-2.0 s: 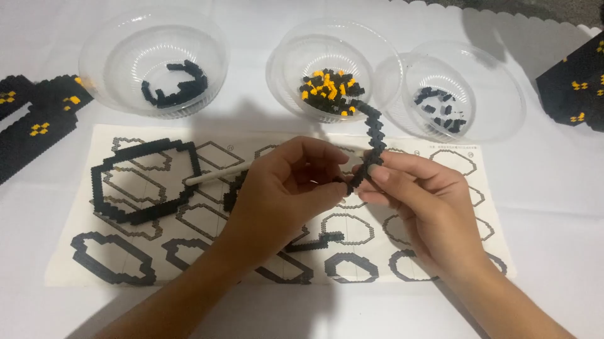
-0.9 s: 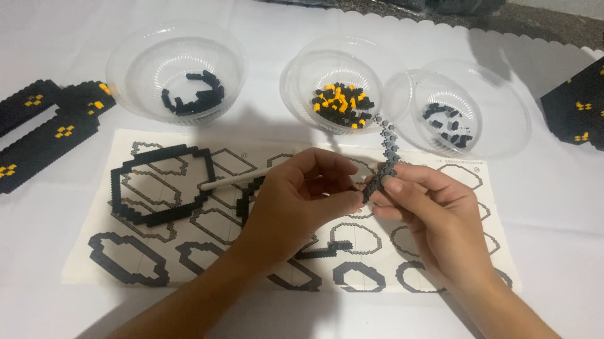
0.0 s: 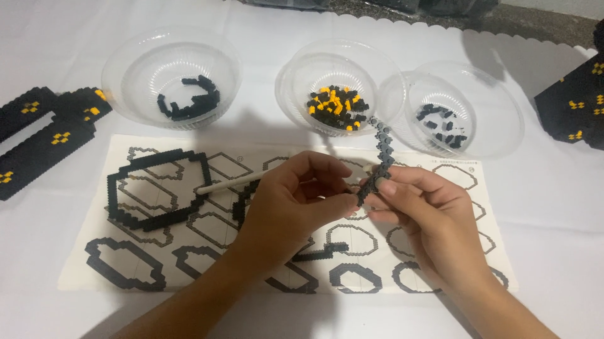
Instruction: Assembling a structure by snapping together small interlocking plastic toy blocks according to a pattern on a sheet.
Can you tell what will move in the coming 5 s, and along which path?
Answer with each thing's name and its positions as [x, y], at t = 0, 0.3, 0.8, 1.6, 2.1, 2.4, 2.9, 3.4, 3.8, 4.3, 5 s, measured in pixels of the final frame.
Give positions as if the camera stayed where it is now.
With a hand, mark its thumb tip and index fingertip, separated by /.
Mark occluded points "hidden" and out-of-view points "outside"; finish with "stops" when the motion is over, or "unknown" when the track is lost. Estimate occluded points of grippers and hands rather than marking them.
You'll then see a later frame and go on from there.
curved black block strip: [385, 157] [386, 158] [387, 159] [390, 161] [391, 156] [385, 157] [375, 147] [368, 165] [379, 158] stops
left hand: [355, 202]/[349, 180] [356, 202]/[349, 182] [356, 201]/[342, 187] [358, 203]/[334, 197] [369, 213]/[356, 182] [359, 201]/[348, 173] [353, 192]/[333, 174] [365, 215]/[353, 196] [354, 200]/[347, 181] [353, 195]/[343, 184] [355, 196]/[347, 188]
right hand: [388, 191]/[385, 175] [387, 190]/[386, 176] [388, 192]/[387, 176] [388, 196]/[389, 178] [392, 184]/[386, 171] [384, 195]/[384, 176] [374, 204]/[373, 163] [374, 192]/[367, 189] [380, 186]/[368, 183] [378, 187]/[364, 189] [371, 197]/[368, 191]

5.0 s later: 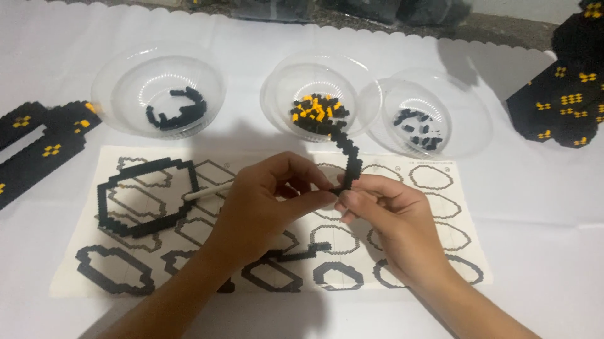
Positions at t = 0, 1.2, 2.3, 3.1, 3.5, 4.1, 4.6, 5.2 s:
curved black block strip: [353, 160] [383, 136] [373, 143] [350, 160] stops
tiny black block: hidden hidden [328, 171] [342, 182] [341, 178] [341, 182] stops
left hand: [332, 196]/[323, 189] [294, 97]/[316, 105] [325, 175]/[330, 165] [337, 186]/[340, 174] [339, 186]/[336, 176] [334, 188]/[339, 175] [335, 187]/[336, 181] [334, 188]/[336, 182]
right hand: [349, 198]/[346, 192] [371, 177]/[370, 171] [360, 180]/[357, 179] [350, 201]/[354, 180] [351, 200]/[356, 183] [352, 199]/[355, 183] [352, 199]/[358, 182] [352, 204]/[357, 185]

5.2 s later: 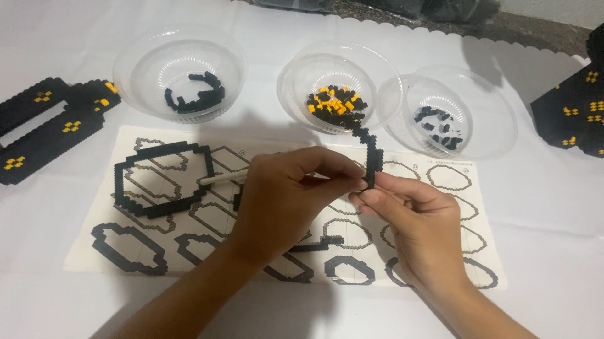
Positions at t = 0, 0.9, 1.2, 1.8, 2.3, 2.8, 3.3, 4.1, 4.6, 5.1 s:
curved black block strip: [374, 154] [363, 156] [363, 156] [356, 157] [355, 157] [357, 158] [353, 160] [359, 155] [379, 148] [378, 147]
left hand: [357, 179]/[360, 173] [358, 187]/[353, 175] [355, 186]/[352, 177] [353, 191]/[350, 183] [354, 190]/[337, 188] [357, 198]/[349, 170] [347, 198]/[344, 173] [351, 190]/[352, 163] [355, 182]/[355, 158] [356, 181]/[352, 158]
right hand: [370, 198]/[377, 179] [369, 200]/[374, 179] [369, 199]/[373, 179] [362, 204]/[367, 183] [359, 203]/[364, 183] [363, 207]/[369, 186] [361, 211]/[367, 189] [364, 205]/[372, 184] [372, 192]/[392, 141] [370, 191]/[384, 157]

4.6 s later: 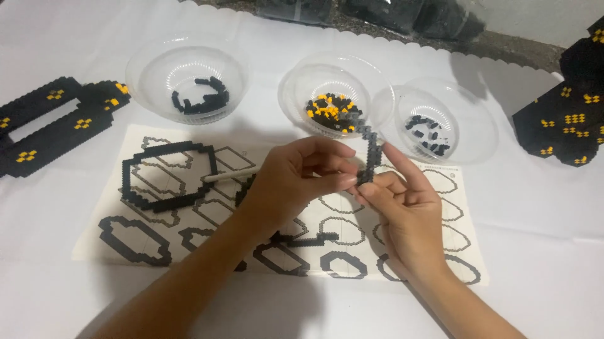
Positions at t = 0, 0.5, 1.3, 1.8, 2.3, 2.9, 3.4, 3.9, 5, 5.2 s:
curved black block strip: [373, 151] [372, 149] [362, 152] [349, 166] [338, 170] [339, 169] [337, 168] [340, 164] [345, 160] [346, 160]
left hand: [351, 180]/[351, 159] [352, 179]/[349, 159] [330, 148]/[336, 127] [327, 151]/[333, 137] [320, 153]/[324, 149] [319, 156]/[324, 151] [315, 152]/[323, 147] [315, 152]/[322, 138] [335, 185]/[333, 176] [337, 183]/[337, 173]
right hand: [366, 191]/[385, 145] [364, 190]/[378, 159] [358, 190]/[362, 173] [342, 203]/[346, 212] [339, 199]/[336, 203] [344, 204]/[338, 201] [339, 201]/[334, 193] [343, 199]/[340, 189] [348, 190]/[337, 182] [350, 191]/[344, 177]

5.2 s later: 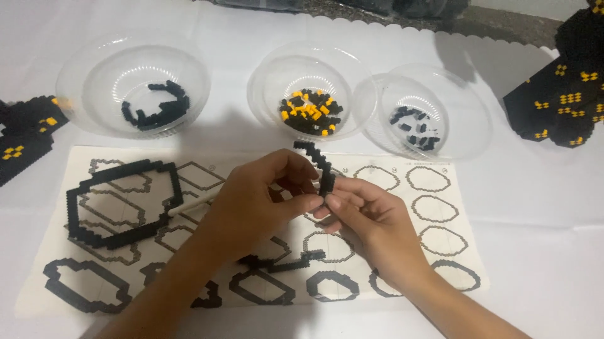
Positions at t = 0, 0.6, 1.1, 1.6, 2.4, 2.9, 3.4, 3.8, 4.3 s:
curved black block strip: [325, 169] [329, 167] [325, 169] [355, 146] [333, 163] [326, 169] [332, 168] stops
left hand: [315, 199]/[315, 187] [328, 202]/[331, 180] [329, 204]/[328, 181] [245, 123]/[265, 123] [291, 158]/[301, 144] [292, 159]/[300, 154] [313, 194]/[320, 179] stops
right hand: [333, 204]/[326, 187] [331, 209]/[332, 178] [333, 214]/[335, 182] [350, 194]/[354, 178] [336, 208]/[334, 197] [336, 212]/[330, 197] [337, 205]/[331, 194] stops

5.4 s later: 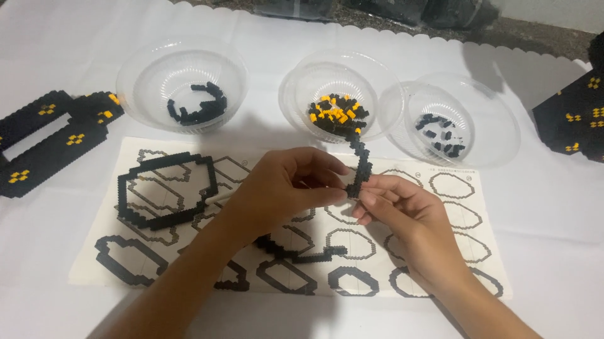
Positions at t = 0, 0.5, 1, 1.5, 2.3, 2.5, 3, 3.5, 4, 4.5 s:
curved black block strip: [363, 162] [362, 163] [364, 166] [376, 164] [406, 152] [432, 154] [437, 156] [429, 167] [433, 172] [430, 174]
small black block piece: [198, 88] [198, 88] [198, 88] [198, 88] [255, 61] [347, 136] [346, 160] [366, 176] [374, 184] [368, 183]
left hand: [343, 196]/[348, 177] [342, 195]/[347, 180] [344, 201]/[354, 189] [262, 108]/[270, 94] [244, 70]/[258, 61] [352, 150]/[349, 142] [342, 167]/[350, 142] [360, 183]/[365, 160] [369, 192]/[371, 174] [362, 190]/[366, 171]
right hand: [366, 199]/[360, 190] [369, 197]/[359, 188] [357, 208]/[355, 194] [364, 199]/[367, 207] [383, 190]/[388, 180] [399, 188]/[405, 165] [410, 185]/[400, 185] [403, 194]/[398, 181] [405, 193]/[399, 181] [406, 196]/[410, 195]

